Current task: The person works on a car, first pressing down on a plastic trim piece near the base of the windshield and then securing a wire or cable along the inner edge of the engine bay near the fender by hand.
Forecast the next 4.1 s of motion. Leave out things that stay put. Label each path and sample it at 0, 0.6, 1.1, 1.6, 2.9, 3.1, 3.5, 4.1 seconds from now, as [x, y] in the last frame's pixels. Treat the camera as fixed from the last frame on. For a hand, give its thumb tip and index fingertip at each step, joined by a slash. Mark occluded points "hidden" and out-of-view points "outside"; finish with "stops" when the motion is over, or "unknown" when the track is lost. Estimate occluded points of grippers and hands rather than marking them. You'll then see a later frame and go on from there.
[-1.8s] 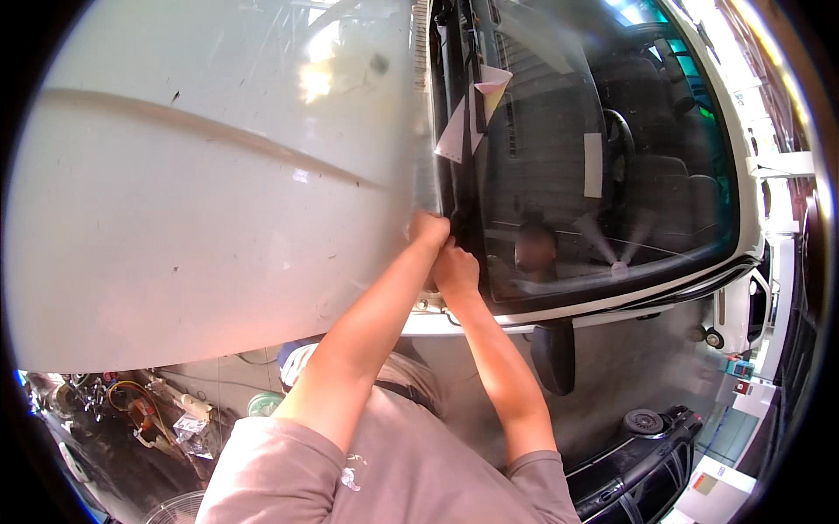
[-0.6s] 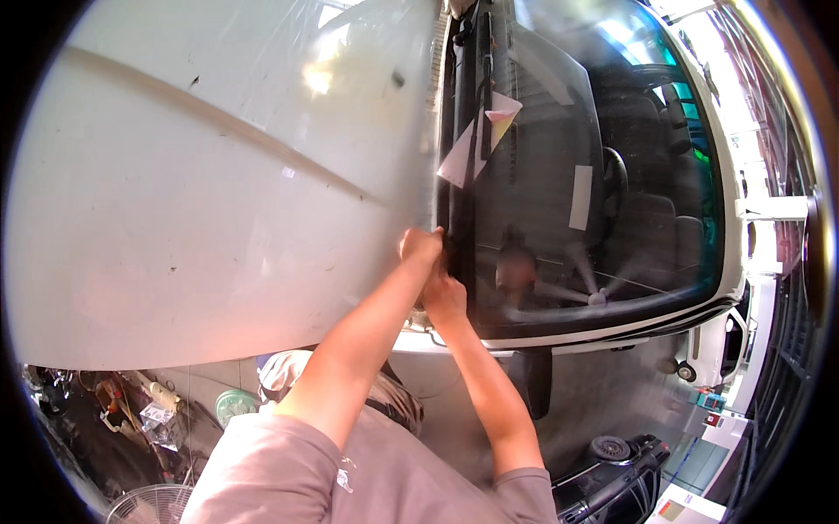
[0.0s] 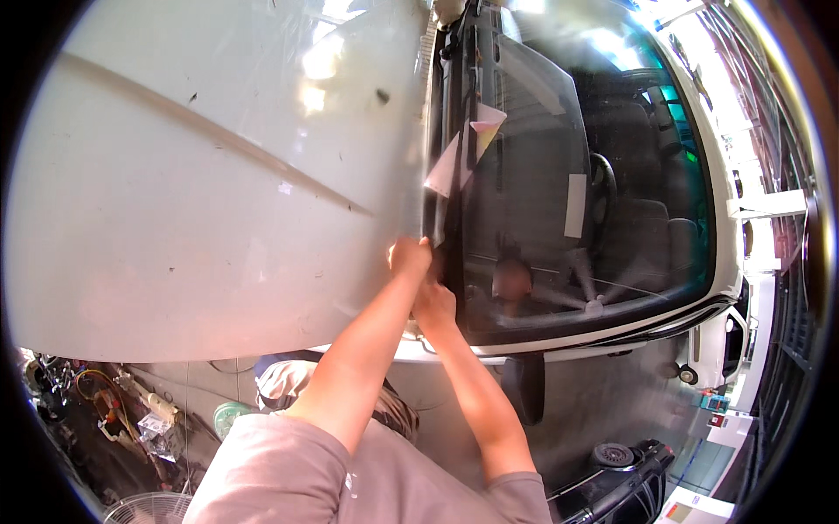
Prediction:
black plastic cowl trim with rubber edge: [437, 155] [439, 154] [438, 153] [438, 148] [441, 111] [439, 115] [443, 110] [447, 78]
left hand: [425, 238]/[416, 250] [429, 210]/[418, 215] [426, 206]/[420, 213] [426, 192]/[421, 201] [428, 155]/[428, 160] [429, 157]/[431, 163] [439, 158]/[430, 150] [441, 90]/[437, 93]
right hand: [422, 293]/[423, 272] [424, 296]/[425, 279] [415, 298]/[419, 291] [416, 302]/[420, 294] [425, 116]/[429, 99] [428, 120]/[432, 100] [437, 118]/[435, 105] [446, 68]/[440, 66]

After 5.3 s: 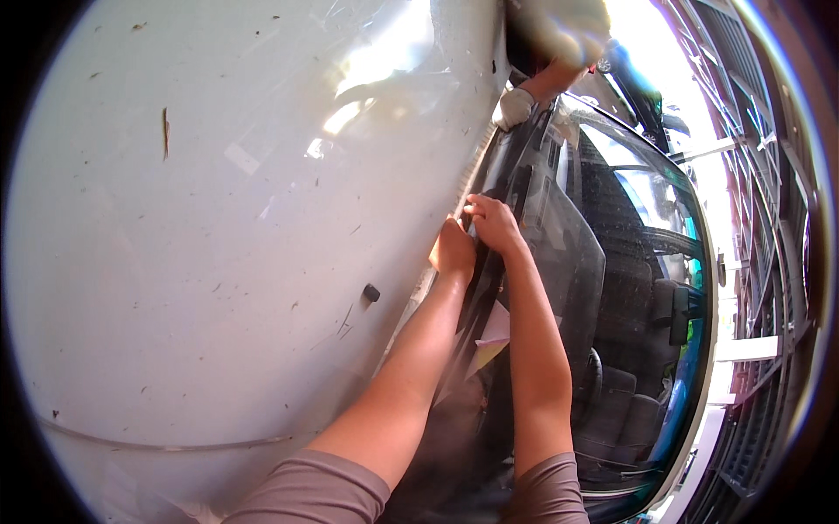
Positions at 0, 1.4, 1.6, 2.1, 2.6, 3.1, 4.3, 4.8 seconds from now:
black plastic cowl trim with rubber edge: [473, 228] [477, 222] [477, 220] [478, 219] [476, 222] [473, 221] [457, 234] [457, 234]
left hand: [462, 221]/[456, 228] [475, 206]/[467, 213] [474, 208]/[464, 214] [475, 206]/[469, 217] [471, 206]/[465, 216] [465, 207]/[464, 213] [500, 408]/[481, 368] outside/[239, 512]
right hand: [481, 216]/[471, 198] [481, 212]/[473, 196] [482, 209]/[472, 193] [479, 201]/[476, 192] [476, 202]/[471, 195] [483, 212]/[473, 192] [542, 452]/[584, 407] outside

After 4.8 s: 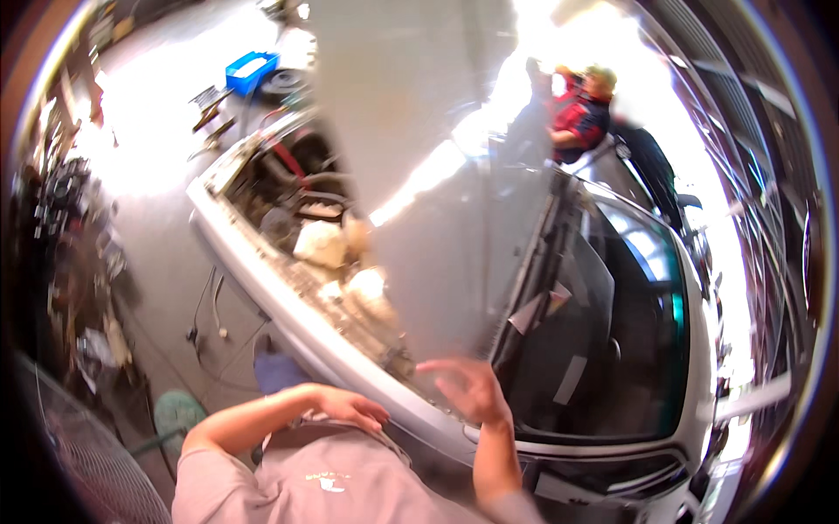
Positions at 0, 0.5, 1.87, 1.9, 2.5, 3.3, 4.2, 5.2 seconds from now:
black plastic cowl trim with rubber edge: [522, 272] [522, 272] [521, 309] [520, 310] [519, 309] [518, 303] [530, 307] [535, 304]
left hand: [377, 428]/[387, 418] [239, 247]/[236, 243] [208, 201]/[191, 215] [208, 202]/[191, 215] unknown
right hand: [441, 382]/[428, 367] [294, 314]/[292, 310] [434, 352]/[434, 356] [433, 352]/[433, 356] [431, 350]/[430, 356] [420, 343]/[427, 342] [453, 295]/[463, 288] [456, 308]/[463, 299]

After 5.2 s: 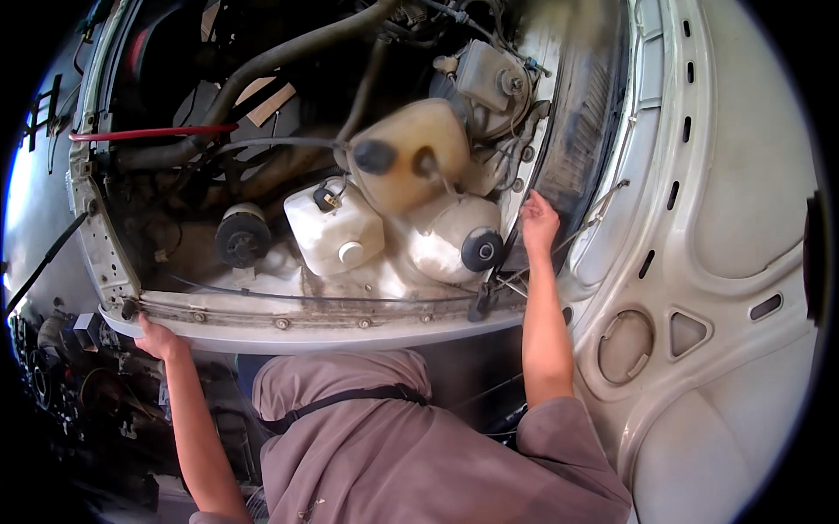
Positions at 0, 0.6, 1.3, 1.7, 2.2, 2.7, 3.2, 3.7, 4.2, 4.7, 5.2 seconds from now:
black plastic cowl trim with rubber edge: [579, 124] [581, 122] [579, 124] [582, 115] [583, 106] [585, 100] [584, 104] [585, 100] [586, 101] [587, 99] [578, 99]
right hand: [527, 208]/[531, 191] [527, 207]/[532, 192] [523, 210]/[523, 211] [527, 212]/[525, 214] [525, 203]/[527, 208] [525, 187]/[536, 193] stops

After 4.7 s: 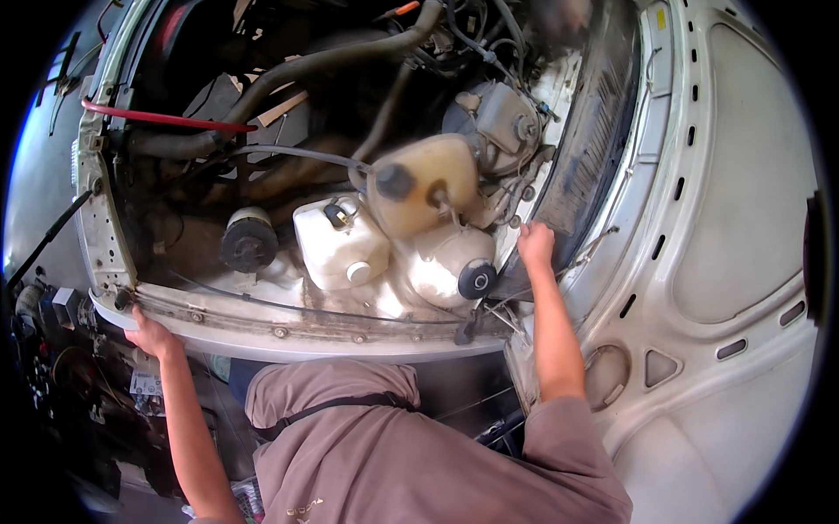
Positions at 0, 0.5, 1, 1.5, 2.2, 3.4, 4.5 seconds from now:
black plastic cowl trim with rubber edge: [590, 147] [582, 145] [596, 139] [591, 131] stops
left hand: [135, 304]/[130, 303] [131, 310]/[130, 311] [134, 310]/[135, 307] [133, 313]/[134, 309] [133, 314]/[135, 313] [132, 318]/[133, 316] [131, 318]/[134, 320]
right hand: [524, 225]/[527, 231] [521, 225]/[525, 232] [552, 164]/[557, 177] [549, 165]/[551, 182] [554, 163]/[554, 180] [565, 141]/[564, 154] [564, 143]/[565, 155]

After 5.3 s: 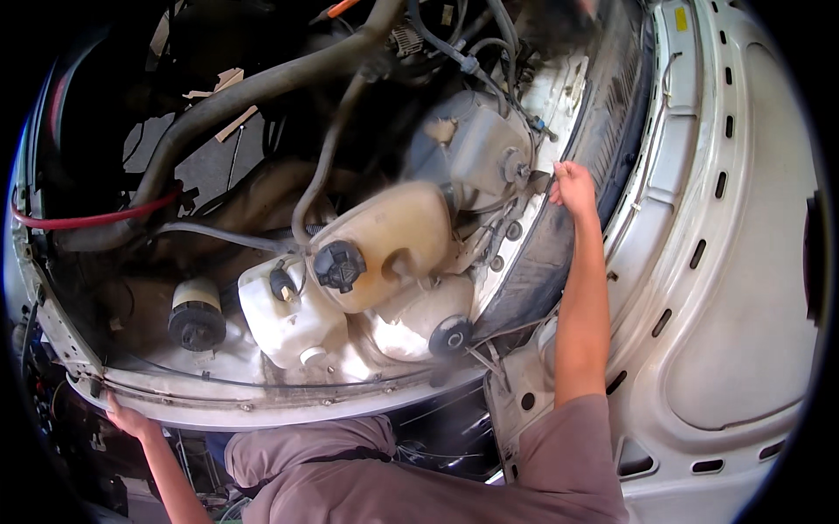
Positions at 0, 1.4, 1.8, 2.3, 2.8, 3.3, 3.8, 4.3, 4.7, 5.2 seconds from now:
black plastic cowl trim with rubber edge: [596, 147] [593, 152] [593, 151] [596, 150] [598, 151] [597, 151] [595, 152] [581, 175] [576, 184] [580, 189]
left hand: [108, 391]/[112, 384] [109, 386]/[112, 381] [109, 388]/[111, 381] [111, 387]/[112, 380] [111, 385]/[113, 380] [111, 386]/[114, 384] [110, 381]/[111, 375] [110, 379]/[110, 374] [110, 375]/[108, 368] [109, 372]/[109, 366]
right hand: [555, 161]/[554, 177] [535, 219]/[535, 219] [544, 198]/[542, 200] [546, 199]/[545, 199] [548, 197]/[546, 199] [550, 200]/[545, 200] [545, 195]/[540, 196] [534, 242]/[541, 240] [492, 276]/[496, 278] [496, 278]/[498, 282]

